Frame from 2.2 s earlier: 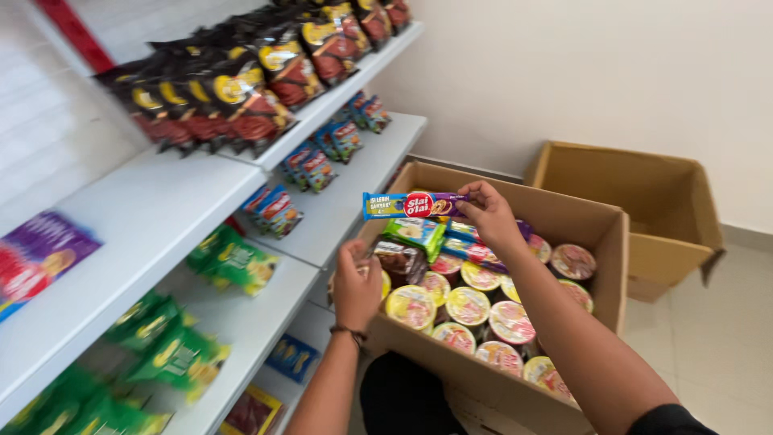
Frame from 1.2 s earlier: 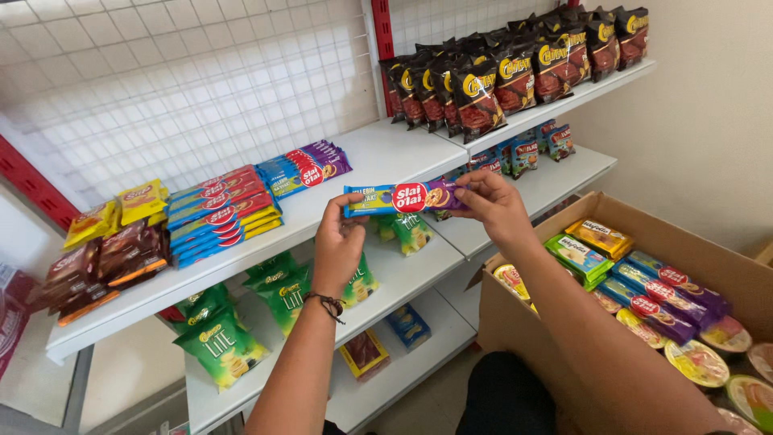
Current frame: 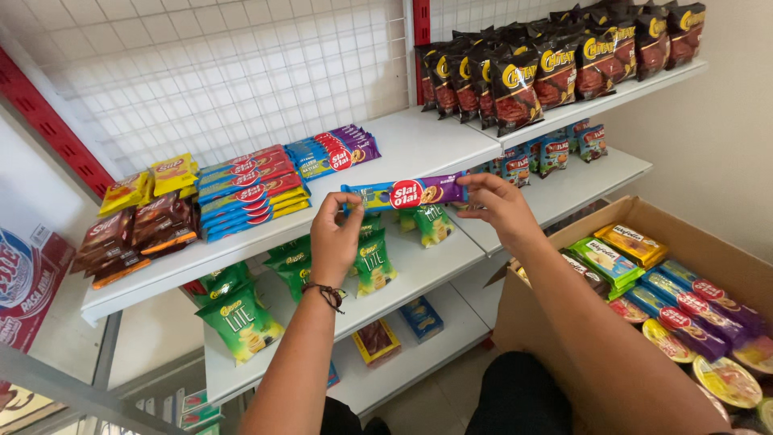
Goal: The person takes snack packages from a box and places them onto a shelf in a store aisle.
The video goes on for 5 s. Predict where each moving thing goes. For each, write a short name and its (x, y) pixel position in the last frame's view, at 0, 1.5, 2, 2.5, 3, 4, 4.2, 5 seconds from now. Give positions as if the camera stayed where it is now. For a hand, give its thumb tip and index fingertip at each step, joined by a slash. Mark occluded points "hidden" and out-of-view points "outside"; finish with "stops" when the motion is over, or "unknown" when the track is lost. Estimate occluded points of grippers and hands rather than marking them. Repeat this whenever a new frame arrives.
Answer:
blue and purple Slai O'lai biscuit pack: (405, 193) (346, 165) (341, 160) stops
left hand: (360, 209)/(359, 202) (370, 184)/(345, 176) (365, 174)/(339, 171) (363, 171)/(338, 168) (361, 171)/(337, 169) (359, 172)/(336, 169) (359, 172)/(336, 170) (362, 178)/(345, 176)
right hand: (471, 197)/(462, 180) (384, 158)/(384, 152) (376, 154)/(378, 150) (375, 151)/(373, 146) (377, 151)/(372, 146) (378, 153)/(372, 146) (379, 153)/(372, 145) (382, 154)/(379, 146)

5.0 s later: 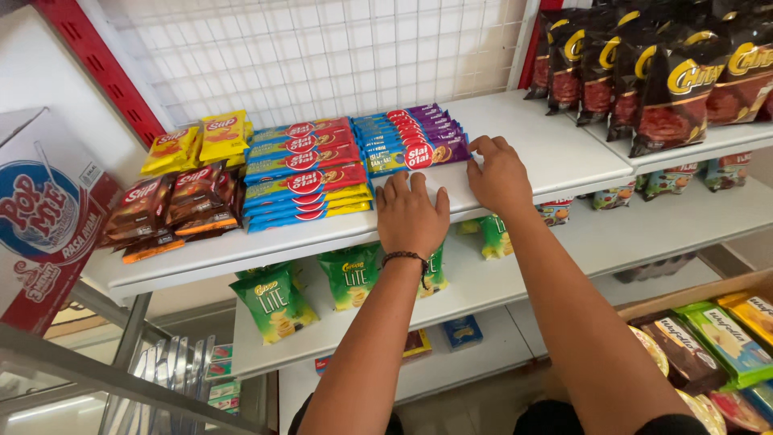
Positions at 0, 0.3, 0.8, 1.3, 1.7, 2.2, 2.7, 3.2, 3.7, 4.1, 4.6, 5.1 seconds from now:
blue and purple Slai O'lai biscuit pack: hidden hidden outside outside outside outside outside outside outside outside (618, 273) (534, 246)
left hand: (443, 193)/(420, 184) (444, 194)/(425, 194) (580, 318)/(584, 304) outside outside outside outside outside outside (759, 340)/(725, 314) (555, 270)/(538, 254) (460, 265)/(463, 244)
right hand: (474, 163)/(472, 150) (495, 204)/(491, 191) (742, 420)/(743, 405) outside outside outside outside outside outside outside (712, 306)/(727, 290) (615, 283)/(620, 254)

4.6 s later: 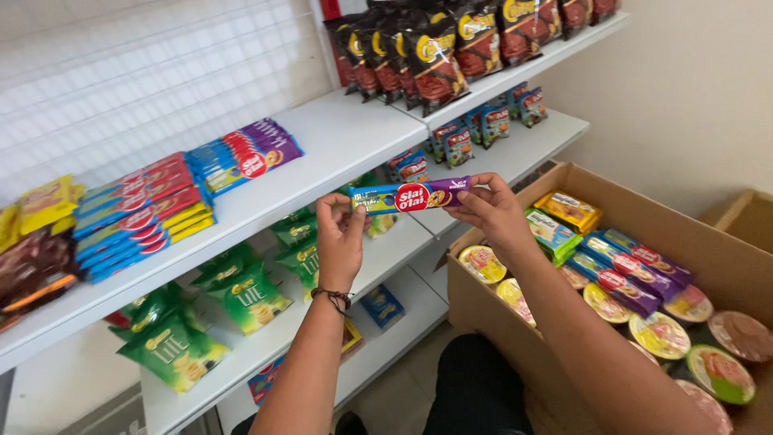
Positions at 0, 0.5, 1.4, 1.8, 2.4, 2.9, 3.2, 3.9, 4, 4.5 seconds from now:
blue and purple Slai O'lai biscuit pack: (411, 197) (332, 197) (300, 202) (295, 195) (264, 176) (253, 168) stops
left hand: (360, 209)/(347, 202) (272, 227)/(270, 210) (245, 235)/(238, 217) (247, 234)/(237, 216) (274, 212)/(254, 197) (267, 188)/(245, 187) stops
right hand: (460, 195)/(468, 182) (378, 199)/(380, 178) (352, 196)/(348, 181) (333, 189)/(344, 175) (298, 168)/(304, 155) (285, 160)/(293, 153) stops

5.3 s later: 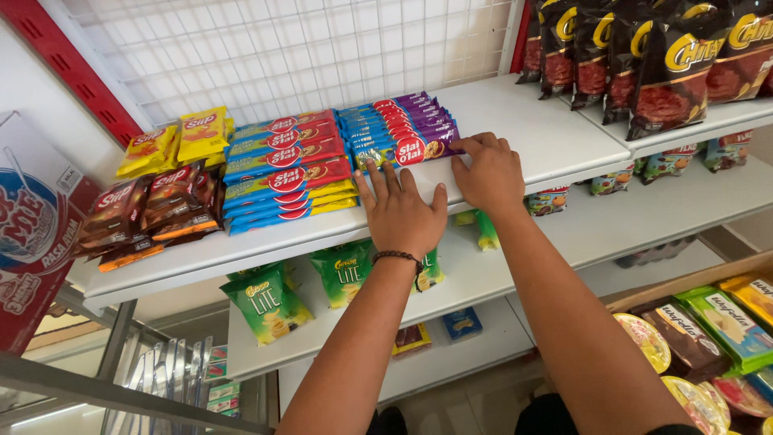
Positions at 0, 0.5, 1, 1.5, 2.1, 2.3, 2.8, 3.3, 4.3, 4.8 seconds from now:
left hand: (443, 186)/(404, 174) (441, 185)/(404, 174) (437, 186)/(404, 172) (453, 238)/(445, 212) outside outside outside outside outside outside/(756, 305)
right hand: (457, 158)/(453, 149) (458, 159)/(453, 148) (461, 159)/(454, 143) (520, 211)/(513, 191) outside outside outside outside outside outside

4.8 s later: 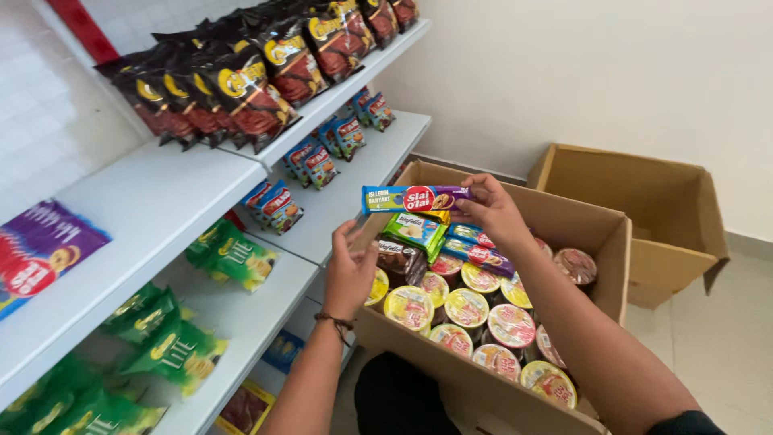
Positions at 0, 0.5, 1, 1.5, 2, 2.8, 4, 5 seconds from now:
blue and purple Slai O'lai biscuit pack: (418, 199) (263, 232) (167, 274) (100, 300) (94, 317) (68, 291) (35, 282) (20, 283)
left hand: (375, 246)/(354, 223) (203, 275)/(163, 265) (89, 355)/(70, 344) outside outside (15, 375)/outside (26, 319)/outside (25, 319)/outside
right hand: (456, 204)/(462, 184) (302, 228)/(304, 202) (223, 244)/(226, 216) (155, 275)/(158, 252) (149, 280)/(154, 274) (120, 269)/(114, 245) (98, 257)/(98, 245) (91, 255)/(84, 249)

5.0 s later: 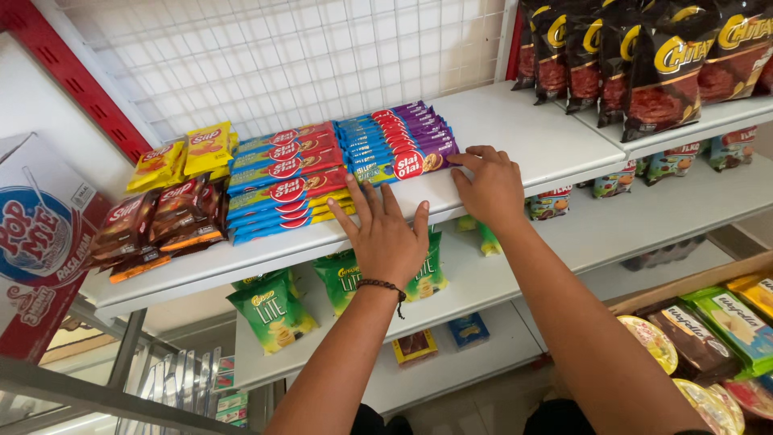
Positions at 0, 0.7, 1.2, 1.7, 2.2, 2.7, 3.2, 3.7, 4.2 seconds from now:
left hand: (424, 203)/(383, 188) (422, 222)/(405, 201) (429, 258)/(412, 218) (540, 368)/(536, 320) outside outside outside outside outside
right hand: (457, 170)/(452, 162) (461, 170)/(467, 167) (482, 212)/(484, 196) (705, 368)/(698, 351) outside outside outside outside outside

